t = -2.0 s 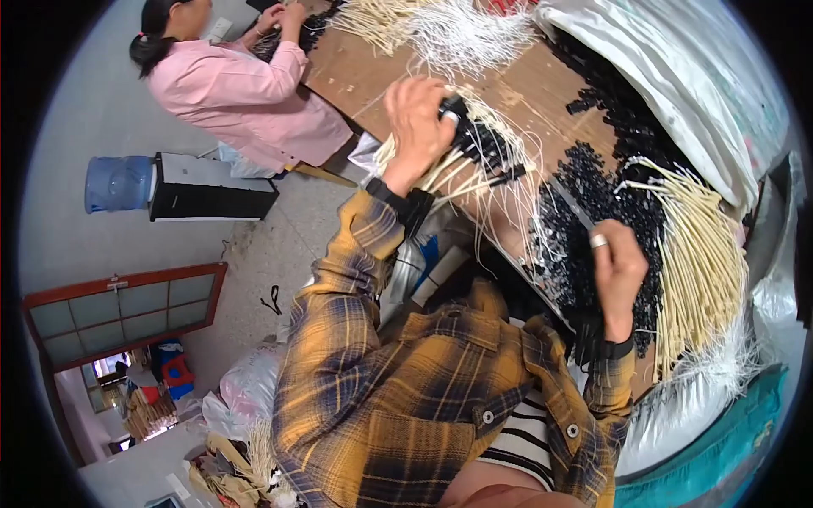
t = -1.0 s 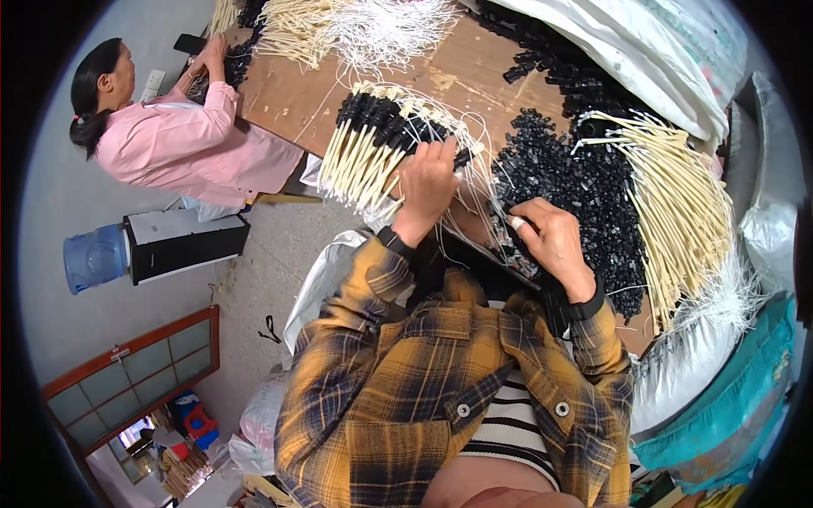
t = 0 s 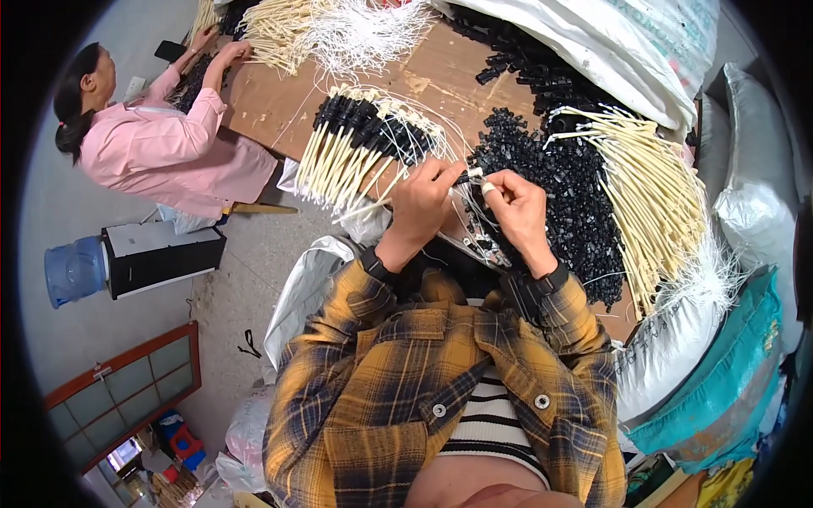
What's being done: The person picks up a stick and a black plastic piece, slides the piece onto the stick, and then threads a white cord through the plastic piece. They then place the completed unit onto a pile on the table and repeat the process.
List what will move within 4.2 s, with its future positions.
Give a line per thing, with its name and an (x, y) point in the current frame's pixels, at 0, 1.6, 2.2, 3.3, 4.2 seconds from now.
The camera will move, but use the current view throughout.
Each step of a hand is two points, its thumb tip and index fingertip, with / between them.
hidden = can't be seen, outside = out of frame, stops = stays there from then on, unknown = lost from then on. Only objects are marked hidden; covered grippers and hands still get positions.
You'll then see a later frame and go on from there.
assembled stick with black sleeve: (456, 180) (415, 141) (402, 134) stops
loose white cords: (467, 218) (467, 218) (449, 189) (385, 199) (430, 175)
left hand: (445, 186)/(462, 166) (417, 158)/(432, 146) (429, 167)/(453, 152) (388, 181)/(405, 171) (413, 181)/(418, 175)
right hand: (489, 181)/(486, 181) (460, 275)/(456, 253) (468, 278)/(464, 255) (417, 194)/(413, 184) (476, 182)/(476, 176)

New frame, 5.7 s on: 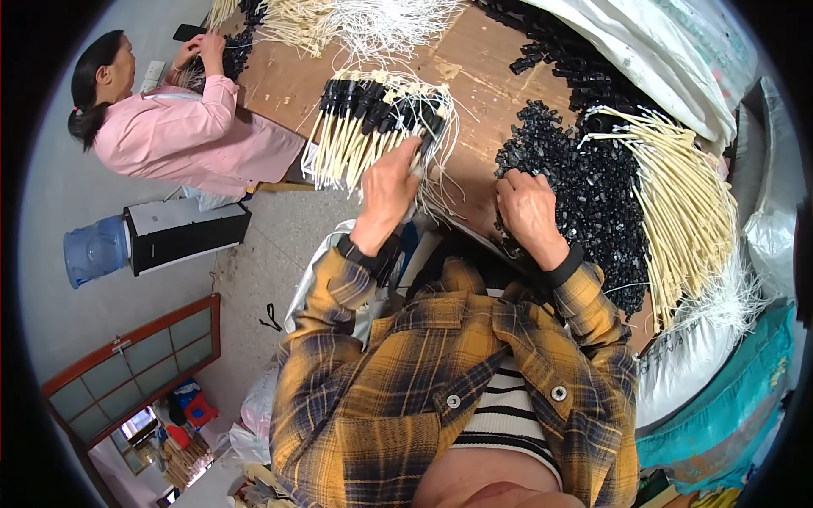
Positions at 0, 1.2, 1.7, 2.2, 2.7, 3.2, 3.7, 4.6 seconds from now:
cream stick with white cord: hidden hidden (664, 159) (602, 194) (565, 219) (533, 171) (520, 185) (513, 200)
black plastic sleeve: hidden (513, 93) (546, 172) (547, 161) (547, 203) (532, 169) (541, 191) (540, 210)
left hand: (413, 173)/(415, 141) (506, 96)/(517, 84) (543, 187)/(565, 168) (544, 174)/(564, 162) (537, 190)/(558, 196) (531, 185)/(527, 174) (529, 193)/(547, 182) (546, 209)/(551, 208)
right hand: (503, 195)/(506, 194) (654, 256)/(659, 254) (667, 165)/(665, 148) (628, 238)/(628, 222) (588, 243)/(592, 219) (604, 246)/(610, 244) (575, 218)/(575, 210) (558, 222)/(558, 211)

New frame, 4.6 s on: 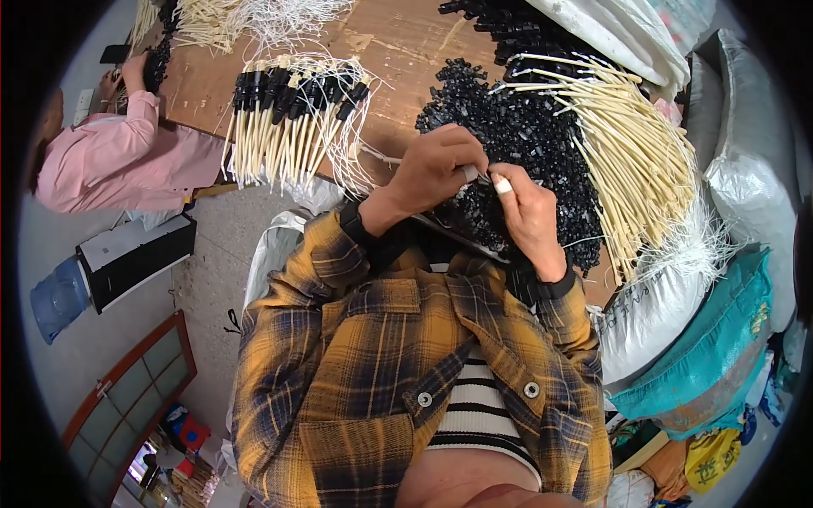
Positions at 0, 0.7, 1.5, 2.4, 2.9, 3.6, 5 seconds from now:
cream stick with white cord: (438, 168) (454, 185) (442, 168) (488, 163) (431, 157) hidden hidden
black plastic sleeve: (470, 174) (484, 184) (482, 168) (475, 158) (472, 165) hidden hidden
small black plastic clip: hidden (401, 115) (495, 144) hidden hidden hidden hidden
cream stick with white cord: hidden hidden hidden hidden hidden (599, 174) (520, 143)
black plastic sleeve: hidden hidden hidden hidden hidden (505, 51) (461, 100)
left hand: (477, 172)/(481, 170) (396, 126)/(402, 107) (487, 162)/(495, 140) (463, 168)/(486, 149) (443, 156)/(453, 154) (488, 46)/(509, 39) (456, 112)/(481, 101)
right hand: (492, 184)/(491, 173) (502, 179)/(499, 178) (495, 164)/(489, 166) (504, 187)/(498, 166) (494, 175)/(500, 162) (603, 161)/(609, 156) (556, 185)/(554, 169)

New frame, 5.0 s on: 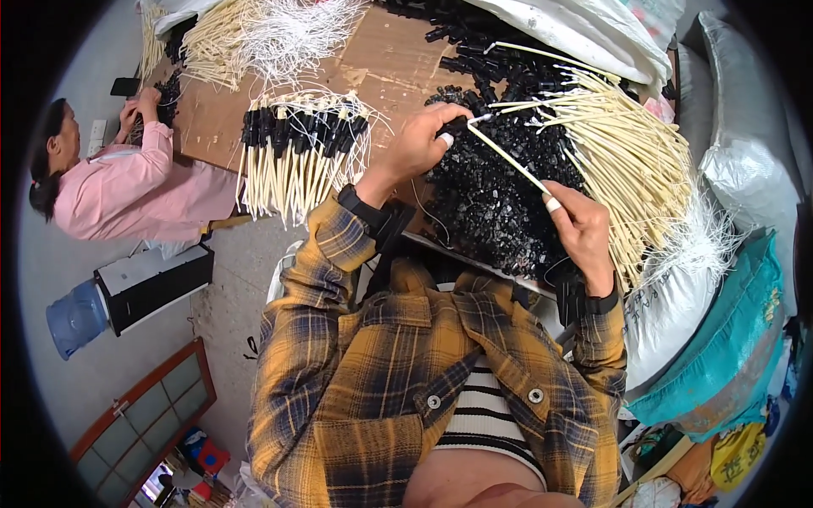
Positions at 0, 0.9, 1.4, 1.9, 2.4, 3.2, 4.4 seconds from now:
cream stick with white cord: (512, 161) (444, 171) (436, 182) (449, 201) (457, 200) (454, 171) (304, 151)
black plastic sleeve: (453, 126) (463, 168) (479, 184) (481, 202) (488, 199) (496, 188) (316, 130)
left hand: (450, 137)/(472, 125) (457, 181)/(471, 165) (465, 191)/(486, 178) (470, 195)/(476, 191) (432, 147)/(445, 123) (475, 174)/(477, 170) (327, 138)/(317, 118)
right hand: (550, 198)/(547, 183) (503, 196)/(500, 185) (499, 199)/(497, 188) (488, 203)/(487, 195) (502, 188)/(500, 190) (494, 187)/(503, 190) (487, 190)/(489, 173)

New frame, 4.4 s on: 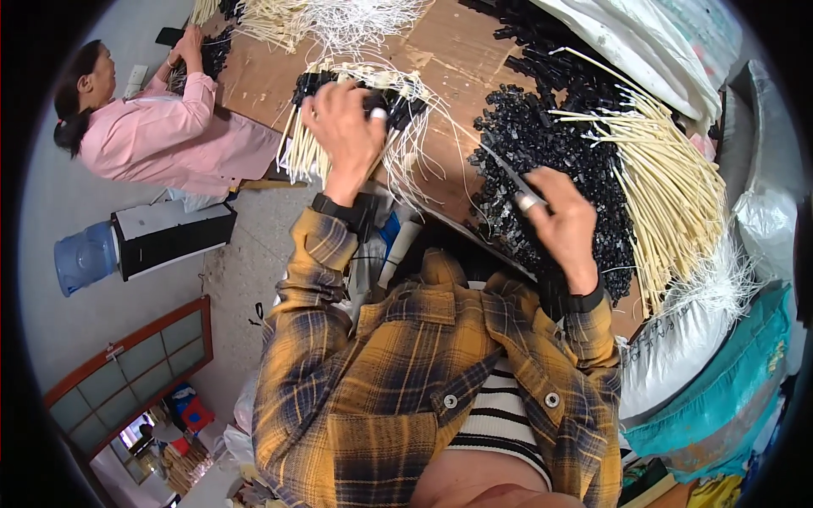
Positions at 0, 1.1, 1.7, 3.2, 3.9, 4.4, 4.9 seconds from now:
cream stick with white cord: hidden (570, 146) (546, 182) (495, 176) (499, 191) (502, 186) (494, 182)
black plastic sleeve: hidden (499, 126) (508, 167) (525, 184) (532, 196) stops
small black plastic clip: hidden hidden hidden hidden (477, 120) (476, 112) (557, 192)
left hand: (381, 111)/(375, 90) (506, 139)/(496, 124) (513, 172)/(531, 169) (524, 184)/(536, 173) (466, 119)/(476, 112) (468, 110)/(472, 99) (541, 195)/(561, 193)
right hand: (534, 190)/(539, 174) (588, 170)/(583, 149) (585, 204)/(593, 184) (535, 197)/(537, 186) (550, 192)/(546, 194) (553, 192)/(547, 191) (544, 188)/(534, 184)

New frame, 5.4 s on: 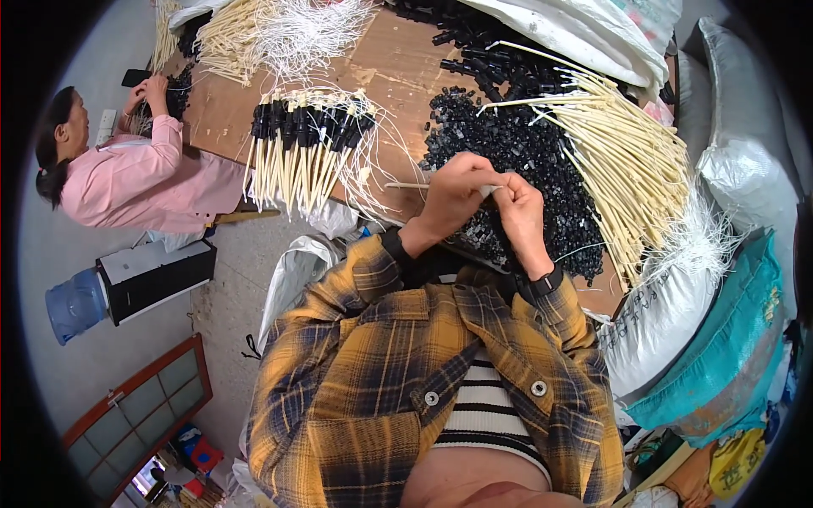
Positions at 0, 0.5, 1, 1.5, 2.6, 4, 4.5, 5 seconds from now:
cream stick with white cord: (445, 187) (468, 173) (450, 165) (457, 178) hidden hidden hidden hidden
cream stick with white cord: hidden hidden hidden hidden (555, 129) (491, 172) (458, 155) (441, 172)
left hand: (482, 184)/(497, 178) (475, 182)/(485, 169) (469, 173)/(475, 165) (482, 191)/(503, 172) (437, 98)/(442, 72) (466, 162)/(482, 156) (464, 172)/(471, 156) (455, 177)/(475, 160)
right hand: (493, 183)/(488, 185) (491, 183)/(490, 176) (490, 187)/(494, 180) (520, 189)/(514, 179) (551, 131)/(553, 122) (532, 186)/(526, 161) (502, 197)/(501, 184) (502, 186)/(501, 178)

